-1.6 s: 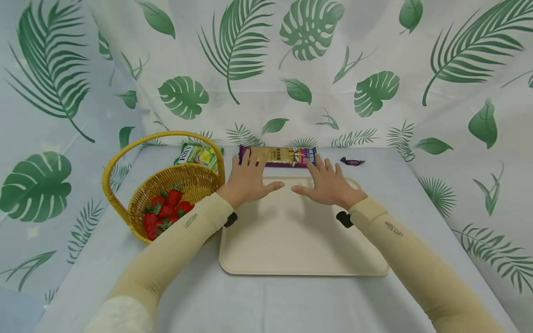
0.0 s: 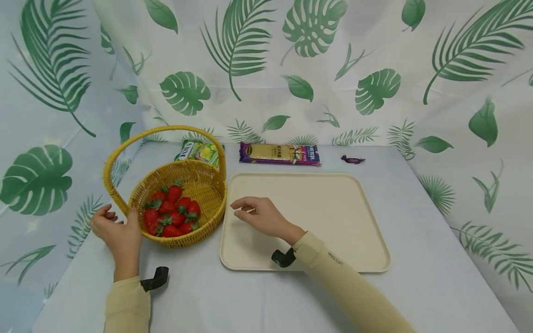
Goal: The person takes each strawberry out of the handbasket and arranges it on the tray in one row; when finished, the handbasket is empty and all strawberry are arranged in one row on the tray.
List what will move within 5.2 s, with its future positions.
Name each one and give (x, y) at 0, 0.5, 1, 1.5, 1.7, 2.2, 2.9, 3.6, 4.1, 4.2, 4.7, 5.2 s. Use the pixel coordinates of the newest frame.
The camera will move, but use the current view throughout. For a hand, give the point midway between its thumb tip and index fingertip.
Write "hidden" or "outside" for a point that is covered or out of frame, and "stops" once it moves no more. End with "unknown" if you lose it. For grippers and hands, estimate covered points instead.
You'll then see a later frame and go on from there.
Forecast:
red strawberry: (188, 228) (188, 228) (188, 228) (188, 228) (187, 229) (188, 227) (185, 229) (186, 216) (203, 208) (211, 207) (242, 203) (247, 204)
left hand: (131, 206) (144, 193) (145, 197) stops
right hand: (243, 210) (214, 199) (190, 208) (193, 226) (194, 227) (193, 232) (195, 233) (198, 214) (216, 203) (221, 200) (252, 189) (254, 196)

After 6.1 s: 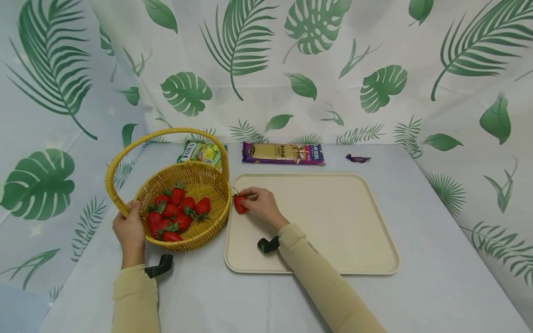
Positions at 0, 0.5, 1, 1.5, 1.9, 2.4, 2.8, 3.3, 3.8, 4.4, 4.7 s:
red strawberry: (172, 237) (172, 237) (172, 237) (172, 237) (172, 237) (172, 237) (172, 237) (174, 235) (176, 229) (203, 213) (223, 209)
right hand: (250, 198) (253, 194) (250, 188) (202, 206) (180, 219) (182, 229) (182, 234) (184, 239) (183, 230) (209, 212) (230, 205)

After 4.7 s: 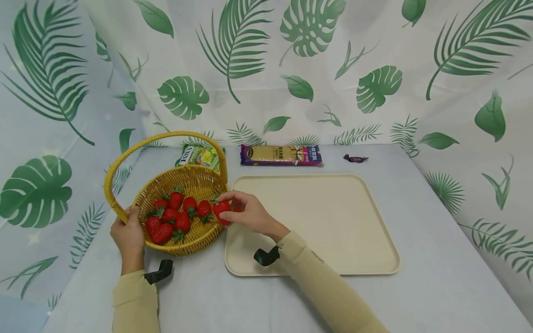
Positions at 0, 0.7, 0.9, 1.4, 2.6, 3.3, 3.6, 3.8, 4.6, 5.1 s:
red strawberry: (222, 212) (243, 207) (249, 205) (257, 202) (253, 205) stops
right hand: (229, 207) (252, 203) (256, 199) (264, 197) (262, 201) (263, 201) (264, 193) (248, 191) (192, 209) (184, 220)

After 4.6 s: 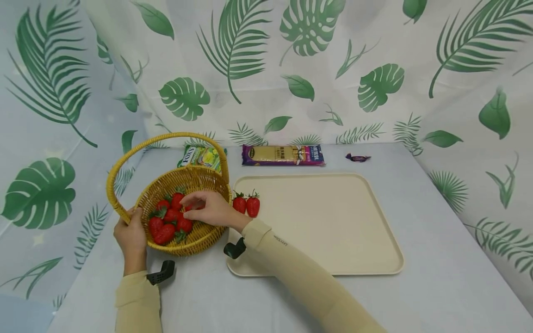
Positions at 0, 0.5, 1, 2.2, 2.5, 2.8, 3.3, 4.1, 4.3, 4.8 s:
red strawberry: (185, 224) (185, 224) (184, 227) (184, 237) (183, 234) (185, 226) (191, 219) (233, 204) (244, 202) (267, 199)
right hand: (193, 209) (186, 220) (188, 226) (192, 241) (189, 236) (190, 228) (196, 220) (238, 199) (251, 197) (275, 194)

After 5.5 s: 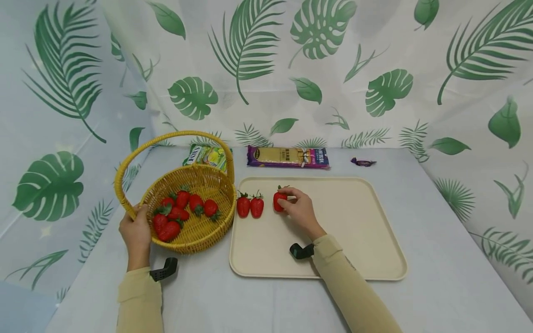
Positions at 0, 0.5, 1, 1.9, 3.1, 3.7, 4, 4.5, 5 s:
right hand: (287, 196) (283, 201) (282, 203) (290, 192) (219, 200) (194, 206) (191, 205) (187, 206) (185, 211)

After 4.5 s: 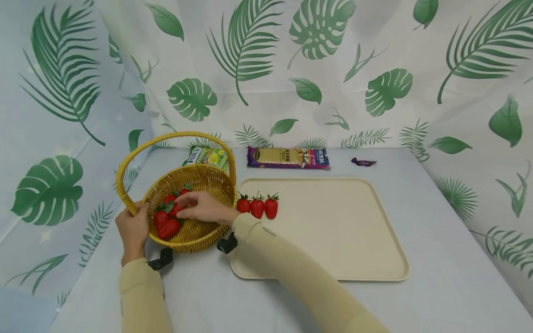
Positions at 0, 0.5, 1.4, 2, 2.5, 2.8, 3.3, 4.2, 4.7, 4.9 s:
red strawberry: (169, 228) (169, 228) (169, 228) (174, 236) (179, 233) (182, 228) (193, 214) (224, 207) (256, 202) (268, 202)
right hand: (187, 209) (185, 213) (186, 223) (186, 236) (189, 237) (190, 230) (201, 216) (232, 202) (260, 197) (273, 194)

